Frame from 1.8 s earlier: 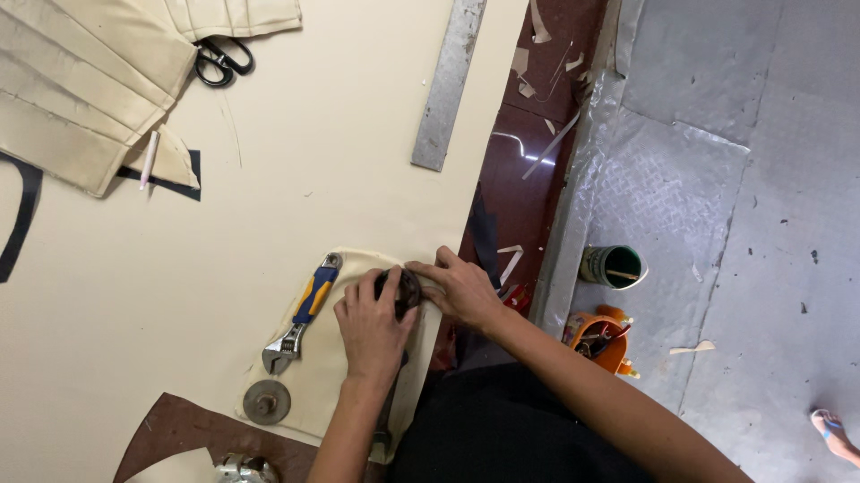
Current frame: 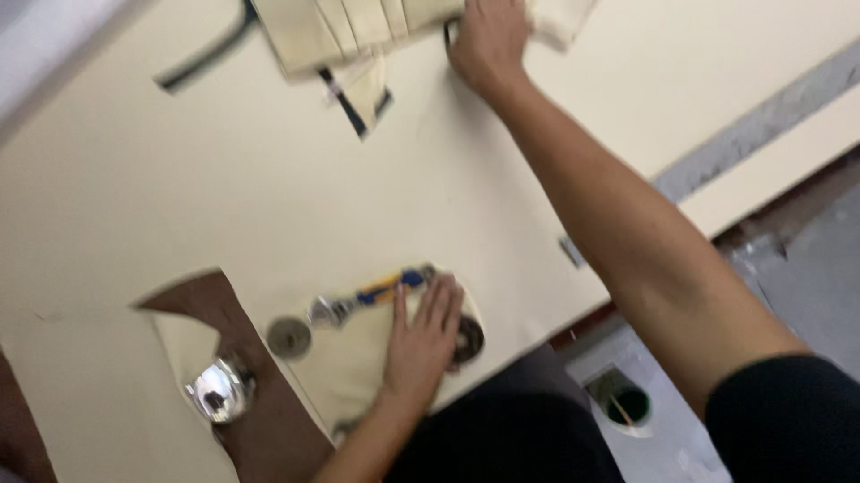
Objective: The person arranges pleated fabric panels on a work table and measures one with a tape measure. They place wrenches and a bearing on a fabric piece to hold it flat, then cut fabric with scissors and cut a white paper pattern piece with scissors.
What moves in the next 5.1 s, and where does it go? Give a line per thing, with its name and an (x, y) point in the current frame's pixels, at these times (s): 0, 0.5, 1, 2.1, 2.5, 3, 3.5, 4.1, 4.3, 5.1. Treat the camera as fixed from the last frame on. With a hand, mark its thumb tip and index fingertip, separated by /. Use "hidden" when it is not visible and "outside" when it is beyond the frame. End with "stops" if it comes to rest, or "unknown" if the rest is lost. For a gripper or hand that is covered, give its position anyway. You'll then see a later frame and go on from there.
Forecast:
black tailor's scissors: (453, 32) (510, 161) (493, 368) (339, 477) (317, 466) (309, 442) (313, 442) (318, 439) (320, 436) (331, 430)
left hand: (451, 347)/(456, 283) (448, 358)/(451, 277) (465, 334)/(469, 243) (453, 316)/(471, 298) (453, 305)/(474, 289) (460, 299)/(480, 283) stops
right hand: (462, 25)/outside (506, 175)/(511, 179) (493, 412)/(472, 397) outside/(314, 471) (309, 477)/(317, 453) outside/(299, 460) (268, 476)/(276, 452) (269, 465)/(263, 461) (270, 457)/(266, 457) (286, 448)/(280, 445)

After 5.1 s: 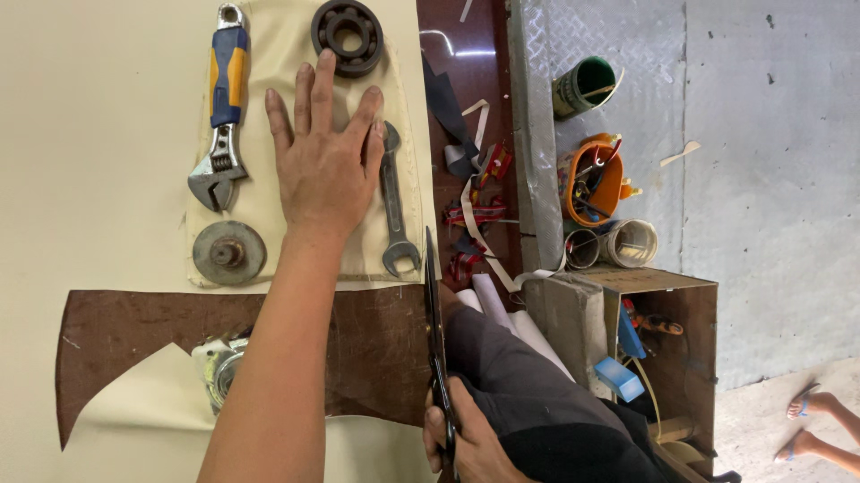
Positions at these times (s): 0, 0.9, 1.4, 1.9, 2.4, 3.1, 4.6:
black tailor's scissors: (437, 342) (441, 312) (441, 292) (441, 274) (437, 261) (437, 240) (441, 185)
left hand: (379, 126)/(375, 94) (384, 128)/(379, 94) (382, 132)/(380, 96) (382, 136)/(379, 101) (381, 139)/(378, 102) (383, 143)/(379, 108) (382, 162)/(380, 125)
right hand: (429, 402)/(427, 411) (435, 369)/(432, 380) (435, 355)/(427, 356) (438, 339)/(428, 341) (436, 322)/(428, 324) (436, 298)/(428, 300) (452, 238)/(438, 244)

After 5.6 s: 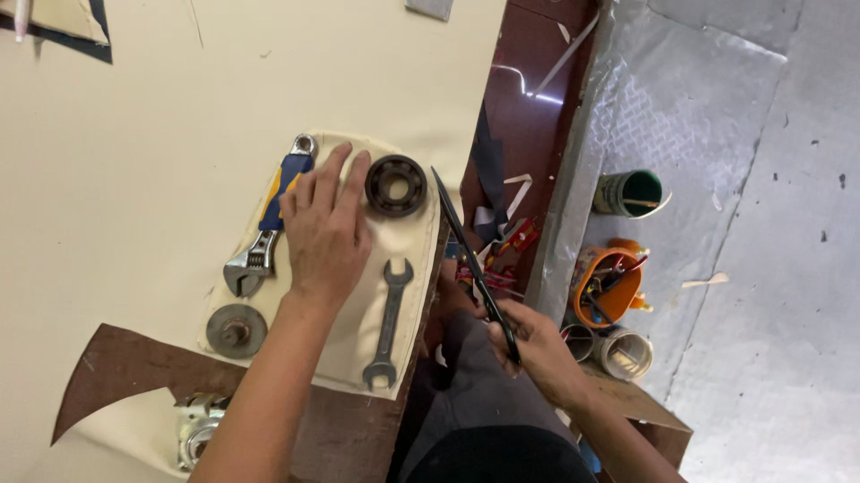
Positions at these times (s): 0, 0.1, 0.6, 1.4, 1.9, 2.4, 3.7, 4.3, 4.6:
black tailor's scissors: (473, 266) (475, 266) (478, 253) (509, 217) (506, 184) (498, 166) (456, 102) (432, 74) (421, 70)
left hand: (355, 213)/(365, 160) (350, 214)/(362, 159) (355, 227)/(364, 175) (391, 223)/(395, 176) (404, 228)/(409, 178) (406, 226)/(412, 178) (431, 216)/(421, 175) (447, 203)/(430, 167) (431, 221)/(410, 194)
right hand: (487, 323)/(477, 315) (492, 324)/(480, 317) (511, 307)/(499, 301) (553, 253)/(539, 255) (565, 214)/(552, 216) (553, 186)/(543, 191) (520, 85)/(520, 95) (489, 37)/(493, 48) (472, 26)/(475, 36)

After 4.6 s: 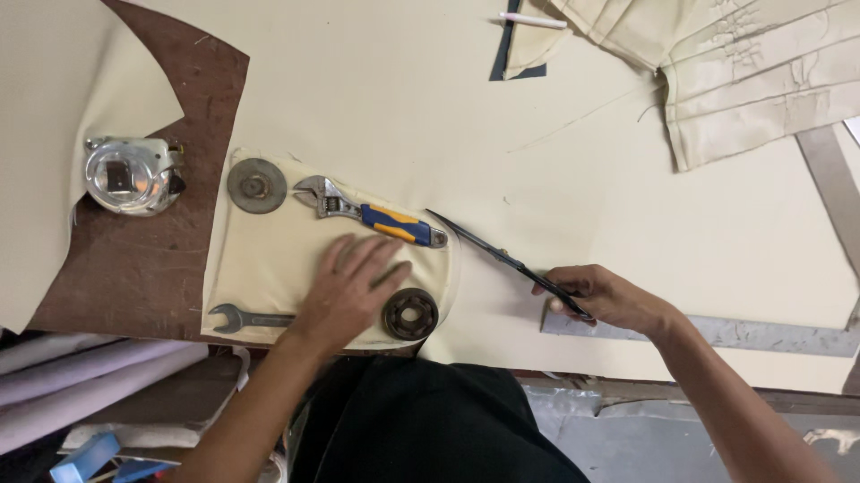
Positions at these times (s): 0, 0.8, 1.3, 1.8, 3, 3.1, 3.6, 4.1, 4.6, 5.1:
black tailor's scissors: (508, 260) (495, 233) (487, 223) (475, 211) (452, 186) (454, 186) (437, 174) (415, 163) (532, 171) (468, 326)
left hand: (380, 286)/(402, 264) (395, 285)/(403, 248) (406, 284)/(414, 248) (417, 281)/(427, 246) (432, 275)/(448, 242) (435, 277)/(449, 244) (435, 274)/(450, 242) (439, 272)/(450, 240) (362, 288)/(358, 261) (306, 310)/(307, 301)
right hand: (543, 304)/(537, 302) (542, 277)/(534, 273) (534, 266)/(525, 263) (522, 253)/(511, 249) (495, 225)/(497, 232) (496, 223)/(495, 227) (481, 210)/(482, 214) (457, 197)/(460, 202) (554, 226)/(533, 219) (507, 379)/(478, 356)

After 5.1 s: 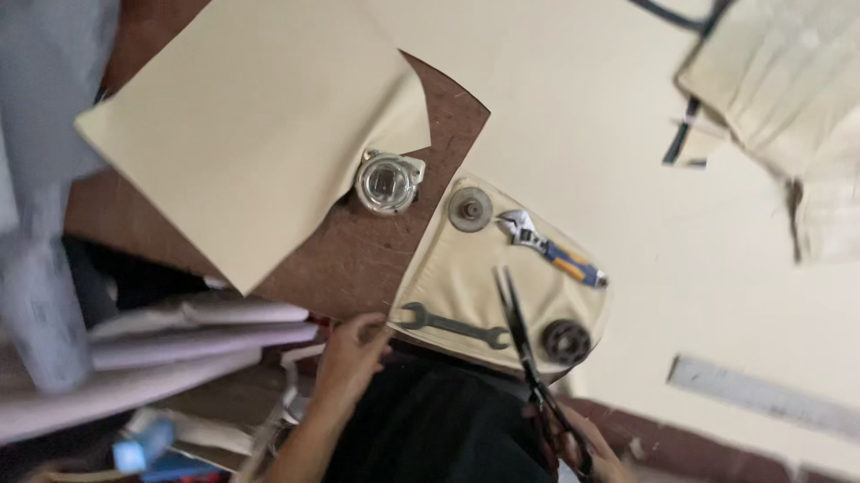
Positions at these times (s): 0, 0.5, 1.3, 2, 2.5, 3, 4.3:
black tailor's scissors: (532, 376) (403, 459) (346, 449) (353, 397) (347, 391) (350, 384) (366, 332)
left hand: (390, 330)/(386, 322) (395, 311)/(420, 286) (358, 310)/(372, 298) (381, 281)/(390, 267) (375, 278)/(387, 266) (373, 275)/(384, 264) (388, 277)/(384, 284)
right hand: (572, 435)/(537, 408) outside outside (327, 466)/(324, 435) (314, 459)/(314, 430) (316, 450)/(316, 421) (337, 389)/(332, 368)

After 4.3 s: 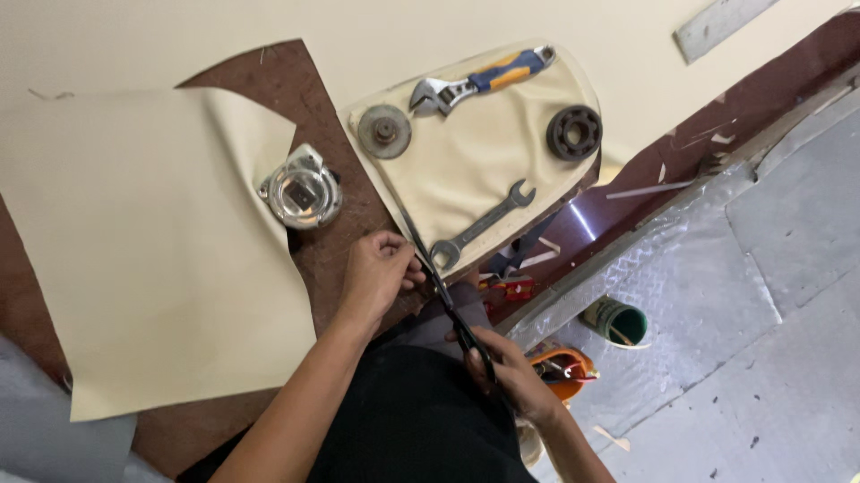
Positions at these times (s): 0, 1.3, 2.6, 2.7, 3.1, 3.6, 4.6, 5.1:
black tailor's scissors: (443, 295) (424, 245) (404, 204) (408, 210) (477, 295) (525, 318) (576, 227) (582, 52)
blue and yellow adjustable wrench: (481, 81) (481, 81) (481, 81) (481, 81) (481, 81) (481, 81) (481, 81) (448, 106)
thin cream fabric strip: (396, 219) (385, 216) (373, 221) (373, 237) (344, 289) (339, 283) (367, 244) (367, 244)
left hand: (412, 245)/(415, 252) (405, 267)/(407, 277) (397, 272)/(398, 278) (390, 289)/(390, 295) (353, 329)/(346, 330) (416, 267)/(402, 218) (411, 157)/(413, 118) (382, 172)/(366, 144)
right hand: (469, 351)/(451, 341) (445, 294)/(431, 289) (428, 256)/(415, 254) (430, 265)/(421, 265) (498, 344)/(484, 334) (536, 358)/(519, 350) (572, 285)/(559, 274) (584, 112)/(592, 96)

